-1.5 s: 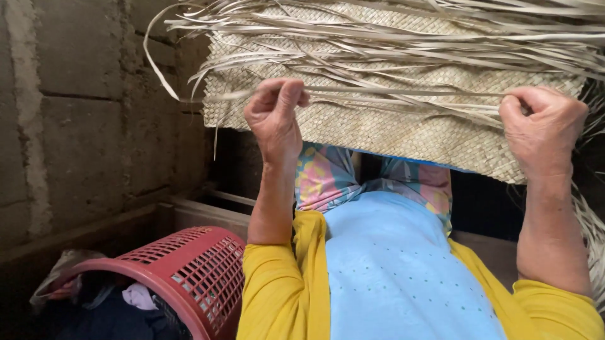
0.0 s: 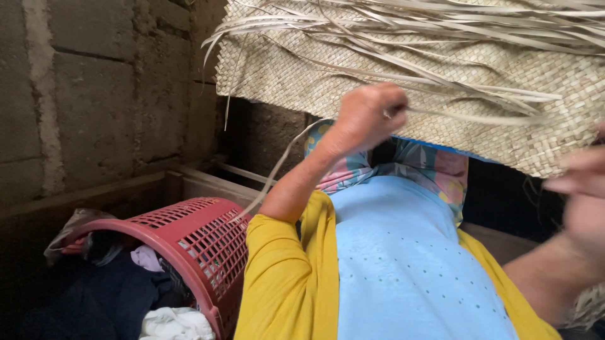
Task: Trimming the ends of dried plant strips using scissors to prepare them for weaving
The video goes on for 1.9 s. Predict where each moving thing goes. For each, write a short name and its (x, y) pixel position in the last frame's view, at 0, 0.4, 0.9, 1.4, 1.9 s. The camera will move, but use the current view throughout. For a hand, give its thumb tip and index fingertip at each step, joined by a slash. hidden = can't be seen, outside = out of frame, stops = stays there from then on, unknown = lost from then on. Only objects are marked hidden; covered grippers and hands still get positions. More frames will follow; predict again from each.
long dried plant strip: (411, 110) (373, 117) (432, 108) (445, 88) (403, 80)
left hand: (400, 108)/(403, 111) (454, 127)/(450, 128) (366, 65)/(367, 75) (307, 29)/(318, 1) (477, 137)/(486, 132)
right hand: (557, 172)/(551, 185) (463, 130)/(460, 135) (570, 193)/(560, 208) (550, 181)/(543, 184) (498, 146)/(498, 150)

